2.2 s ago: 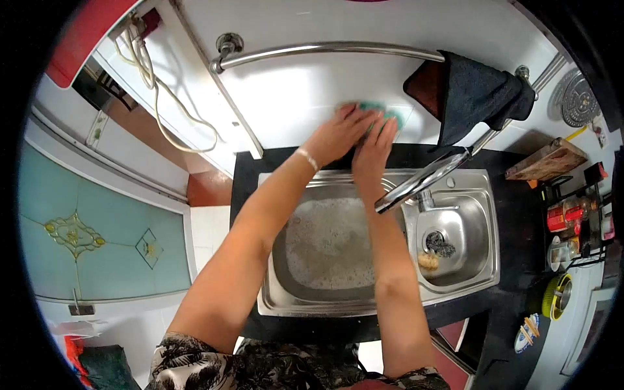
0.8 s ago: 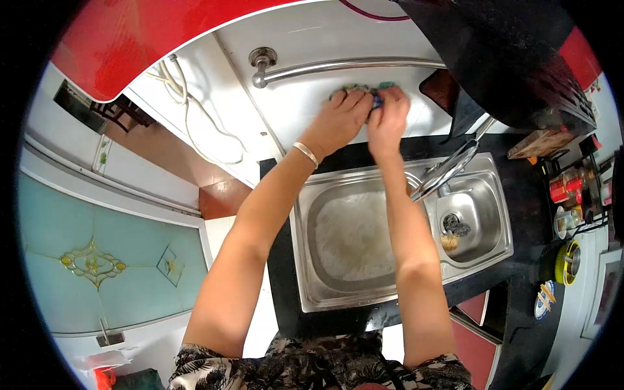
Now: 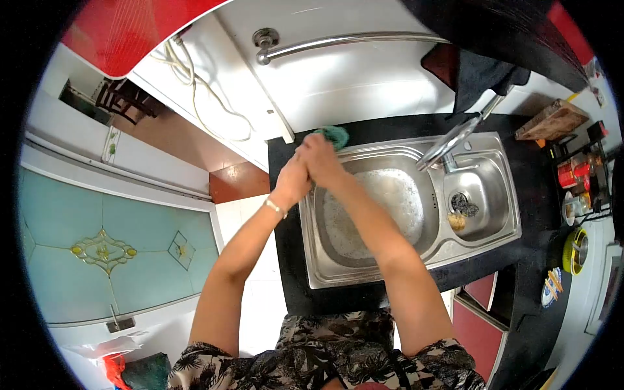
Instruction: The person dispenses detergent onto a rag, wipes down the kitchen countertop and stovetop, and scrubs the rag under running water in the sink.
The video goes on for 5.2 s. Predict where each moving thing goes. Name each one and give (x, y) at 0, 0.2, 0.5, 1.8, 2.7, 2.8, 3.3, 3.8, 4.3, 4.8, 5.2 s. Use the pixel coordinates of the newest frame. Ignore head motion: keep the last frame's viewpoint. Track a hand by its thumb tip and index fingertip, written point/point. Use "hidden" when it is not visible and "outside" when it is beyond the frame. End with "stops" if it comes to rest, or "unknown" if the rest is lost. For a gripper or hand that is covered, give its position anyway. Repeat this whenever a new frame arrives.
green patterned rag: (331, 138) (326, 144) (385, 134) (463, 122) (455, 194) (456, 205) (481, 209) (479, 181) (493, 177) (478, 186) (473, 202)
tan loofah scrubber: (456, 221) (456, 221) (456, 221) (456, 221) hidden hidden hidden (480, 192) (475, 181) (482, 175) (469, 194)
left hand: (312, 177)/(314, 158) (320, 185)/(323, 163) (389, 172)/(393, 155) (470, 142)/(470, 117) (441, 202)/(438, 200) (445, 218)/(440, 218) (482, 209)/(478, 209) (474, 204)/(474, 181) (459, 188)/(459, 178) (464, 190)/(470, 166) (458, 213)/(462, 211)
right hand: (305, 160)/(303, 152) (325, 166)/(322, 155) (397, 160)/(397, 153) (479, 136)/(477, 123) (445, 209)/(445, 205) (453, 224)/(452, 223) (489, 204)/(491, 200) (477, 199)/(482, 188) (495, 184)/(501, 176) (480, 211)/(480, 201) (461, 228)/(462, 226)

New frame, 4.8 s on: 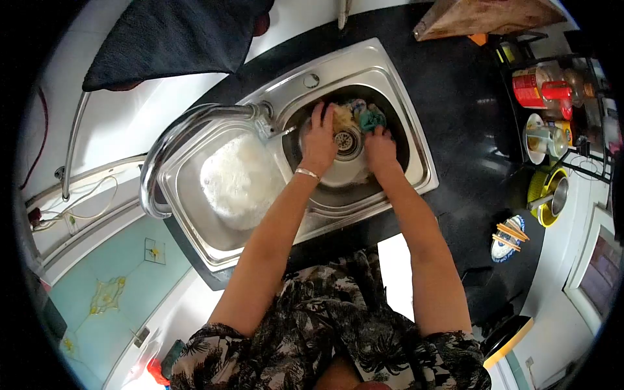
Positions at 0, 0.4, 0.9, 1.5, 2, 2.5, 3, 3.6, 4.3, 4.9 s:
green patterned rag: (367, 117) (361, 141) (318, 174) (271, 222) (299, 209) (234, 250) (261, 164) (257, 171) (256, 169) (263, 190)
tan loofah scrubber: (342, 117) (336, 142) (338, 147) stops
left hand: (329, 137)/(326, 105) (333, 165)/(342, 158) (306, 168)/(306, 166) (254, 234)/(264, 220) (288, 228)/(290, 222) (230, 244)/(232, 241) (231, 173)/(220, 165) (259, 195)/(254, 182) (255, 196)/(253, 176) (259, 189)/(259, 185)
right hand: (374, 149)/(374, 136) (349, 177)/(354, 171) (317, 171)/(312, 164) (277, 248)/(273, 237) (303, 230)/(299, 224) (239, 261)/(235, 249) (275, 182)/(286, 175) (269, 168)/(270, 167) (272, 168)/(282, 158) (264, 179)/(260, 176)

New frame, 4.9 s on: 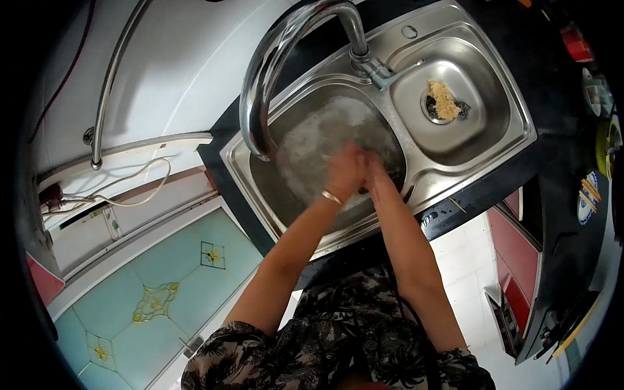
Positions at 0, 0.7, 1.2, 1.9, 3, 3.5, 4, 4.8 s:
green patterned rag: (357, 162) (338, 145) (330, 159) (352, 150) (340, 148) (317, 145) stops
left hand: (358, 156)/(357, 152) (350, 162)/(344, 148) (313, 148)/(310, 141) (371, 175)/(376, 170) (362, 176)/(365, 170) (292, 154)/(286, 149) (322, 186)/(327, 180) (322, 212)/(322, 206)
right hand: (356, 150)/(350, 148) (354, 139)/(349, 147) (344, 148)/(347, 141) (357, 143)/(344, 145) (345, 154)/(342, 147) (361, 147)/(363, 137) (326, 178)/(327, 176) (323, 207)/(322, 210)

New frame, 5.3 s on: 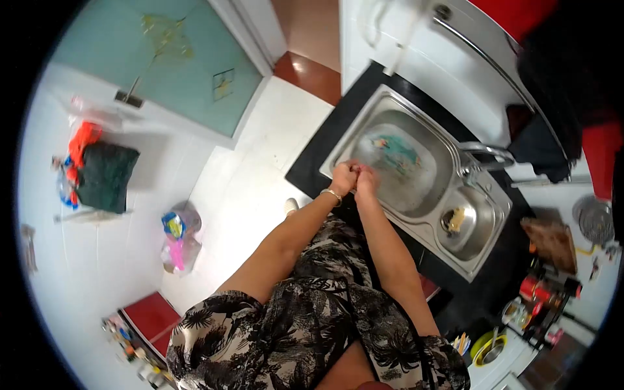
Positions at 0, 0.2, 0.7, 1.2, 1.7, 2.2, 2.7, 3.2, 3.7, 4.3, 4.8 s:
green patterned rag: (396, 152) (396, 152) (396, 152) (396, 152) (396, 152) (398, 152) (392, 162) (405, 181) (394, 177) (393, 173) (388, 173)
left hand: (357, 168)/(358, 165) (317, 162)/(320, 160) (224, 201)/(221, 199) (237, 188)/(239, 182) (325, 150)/(330, 144) (385, 151)/(383, 142) (380, 156)/(378, 147) (409, 185)/(411, 177) (380, 169)/(381, 160) (399, 157)/(399, 150) (379, 164)/(379, 154)
right hand: (362, 164)/(357, 166) (318, 158)/(315, 161) (222, 197)/(223, 197) (231, 181)/(232, 183) (338, 145)/(331, 141) (416, 184)/(413, 182) (407, 186)/(402, 186) (412, 183)/(406, 175) (407, 189)/(407, 191) (408, 177)/(405, 174) (411, 193)/(413, 195)

